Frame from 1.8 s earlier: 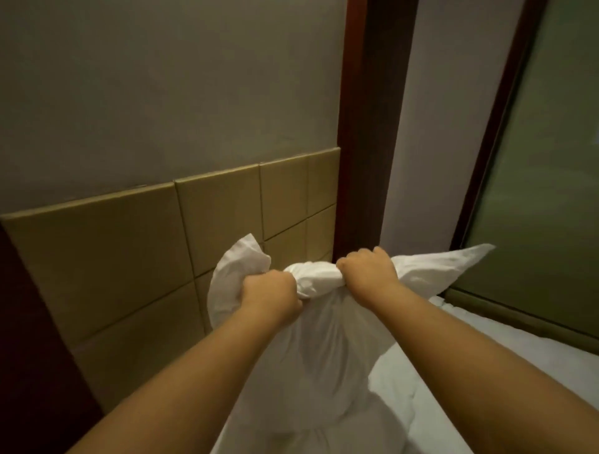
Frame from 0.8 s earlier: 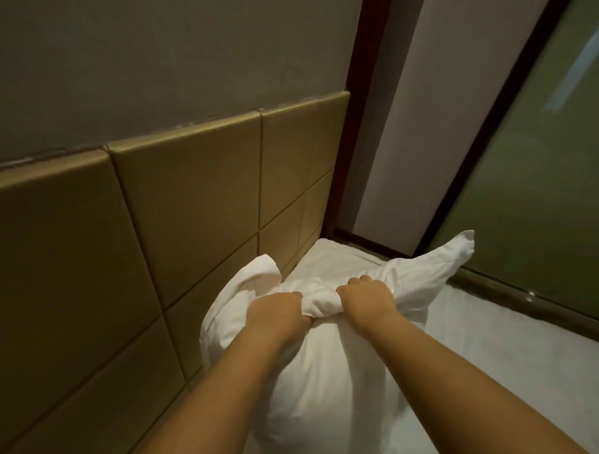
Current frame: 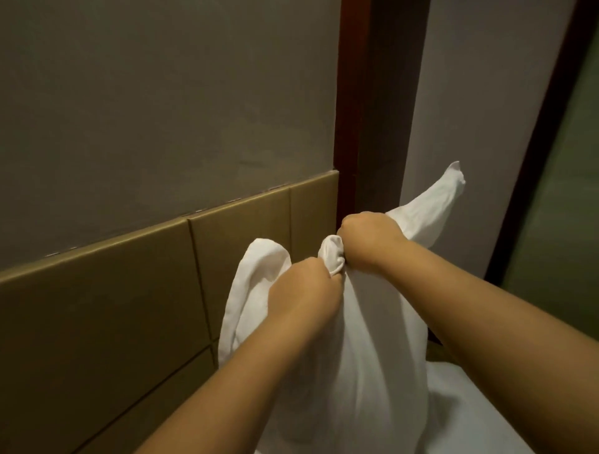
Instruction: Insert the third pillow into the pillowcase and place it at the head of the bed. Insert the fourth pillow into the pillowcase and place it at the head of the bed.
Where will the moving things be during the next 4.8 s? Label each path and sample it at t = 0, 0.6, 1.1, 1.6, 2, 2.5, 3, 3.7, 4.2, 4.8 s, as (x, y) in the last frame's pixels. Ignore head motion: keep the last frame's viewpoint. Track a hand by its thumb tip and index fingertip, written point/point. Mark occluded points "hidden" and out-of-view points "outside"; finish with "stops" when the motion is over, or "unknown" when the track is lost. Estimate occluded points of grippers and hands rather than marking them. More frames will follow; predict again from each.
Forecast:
white pillow: (346, 370) (346, 371) (317, 348) (311, 346) (322, 361) (319, 342) stops
left hand: (330, 269)/(320, 280) (327, 301)/(323, 295) (261, 279)/(256, 274) (218, 290)/(220, 279) (227, 326)/(221, 317) outside unknown
right hand: (348, 247)/(348, 246) (344, 265)/(345, 264) (305, 263)/(297, 240) (262, 290)/(258, 266) (265, 320)/(254, 290) outside unknown

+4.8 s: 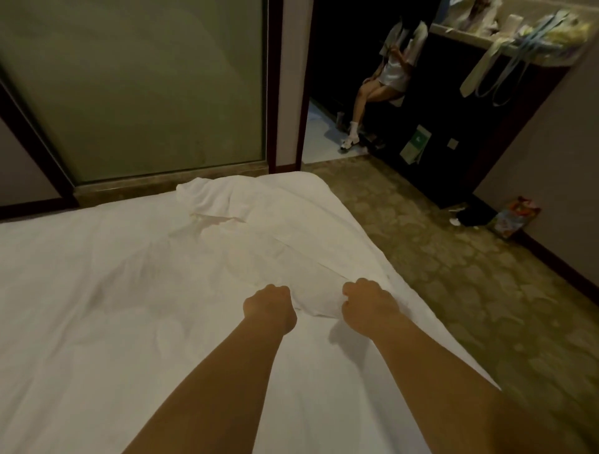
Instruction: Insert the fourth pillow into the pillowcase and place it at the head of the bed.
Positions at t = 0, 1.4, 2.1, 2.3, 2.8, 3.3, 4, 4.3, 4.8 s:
white pillow: (285, 253) (276, 378) (241, 428) (241, 428) (241, 428) (241, 428) (266, 436) (252, 431) outside
left hand: (282, 304)/(282, 295) outside outside outside outside (174, 340)/(171, 337) (178, 344)/(162, 347) (179, 366)/(161, 384) unknown
right hand: (348, 294)/(345, 288) outside outside outside outside (206, 331)/(212, 325) (178, 350)/(198, 325) (177, 370)/(200, 354) unknown

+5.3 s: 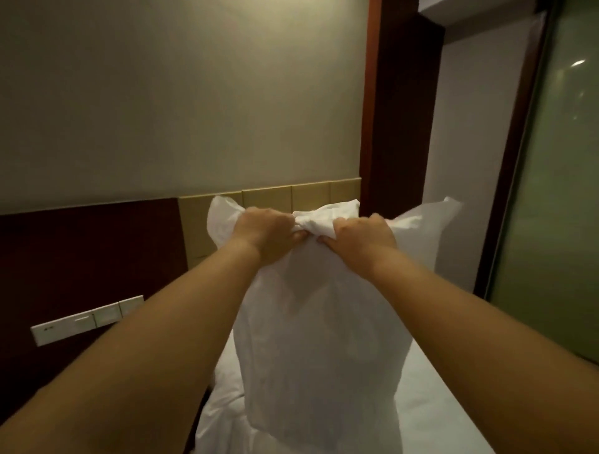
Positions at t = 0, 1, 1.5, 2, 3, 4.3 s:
white pillow: (320, 332) (272, 276) (260, 259) (256, 264) (256, 263) (258, 257)
left hand: (312, 225)/(289, 229) (263, 207)/(256, 207) (258, 209)/(248, 213) (242, 214)/(238, 215) (227, 216)/(225, 217) (252, 208)/(249, 209)
right hand: (317, 231)/(335, 222) (273, 219)/(278, 215) (265, 216)/(268, 213) (259, 218)/(259, 213) (243, 217)/(239, 217) (271, 216)/(269, 213)

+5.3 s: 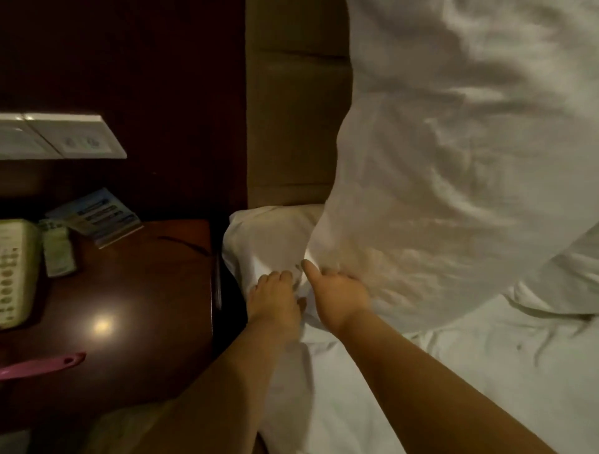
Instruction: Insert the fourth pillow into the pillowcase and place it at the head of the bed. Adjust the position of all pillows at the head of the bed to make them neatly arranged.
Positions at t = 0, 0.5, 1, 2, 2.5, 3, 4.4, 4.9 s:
white pillow: (459, 140) (475, 134) (433, 166) (433, 166) (433, 166) (433, 166) (457, 214) (472, 198)
left hand: (302, 292)/(293, 281) (269, 294)/(267, 296) (485, 402)/(471, 378) (460, 356)/(465, 339) (538, 339)/(539, 323) (487, 328)/(484, 318) (457, 273)/(448, 269) (466, 290)/(460, 286)
right hand: (315, 293)/(303, 258) (311, 304)/(295, 277) (525, 410)/(517, 384) outside outside (522, 315)/(515, 310) (456, 280)/(456, 279) (499, 287)/(493, 283)

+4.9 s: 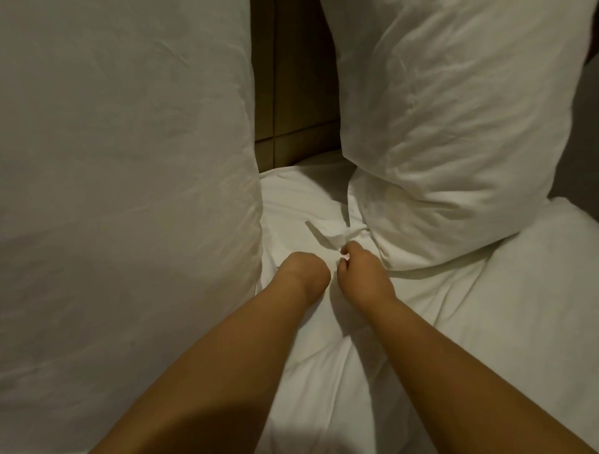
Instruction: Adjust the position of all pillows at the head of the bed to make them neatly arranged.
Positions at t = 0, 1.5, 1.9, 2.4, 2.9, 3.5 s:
white pillow: (122, 187) (122, 187) (122, 187) (122, 187) (122, 187) (75, 49)
left hand: (312, 279)/(311, 276) (316, 247)/(318, 233) (198, 233)/(211, 203) unknown
right hand: (347, 257)/(341, 255) (338, 230)/(332, 217) (232, 204)/(224, 209) unknown

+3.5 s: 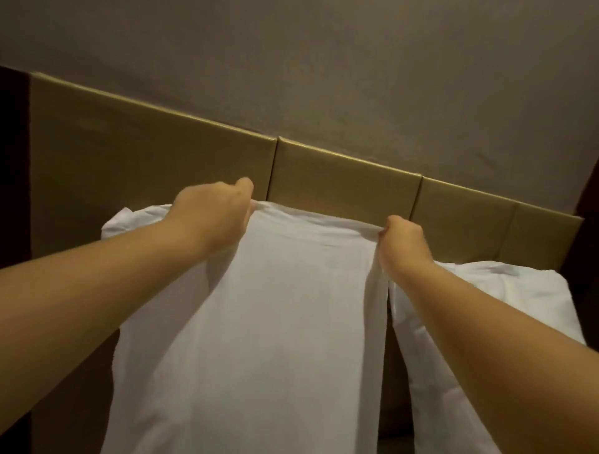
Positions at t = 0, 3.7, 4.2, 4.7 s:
white pillow: (257, 356) (261, 396) (258, 395) (254, 395)
left hand: (255, 195)/(240, 201) (68, 384)/(72, 394) unknown
right hand: (390, 237)/(386, 237) (57, 434)/(63, 396) unknown

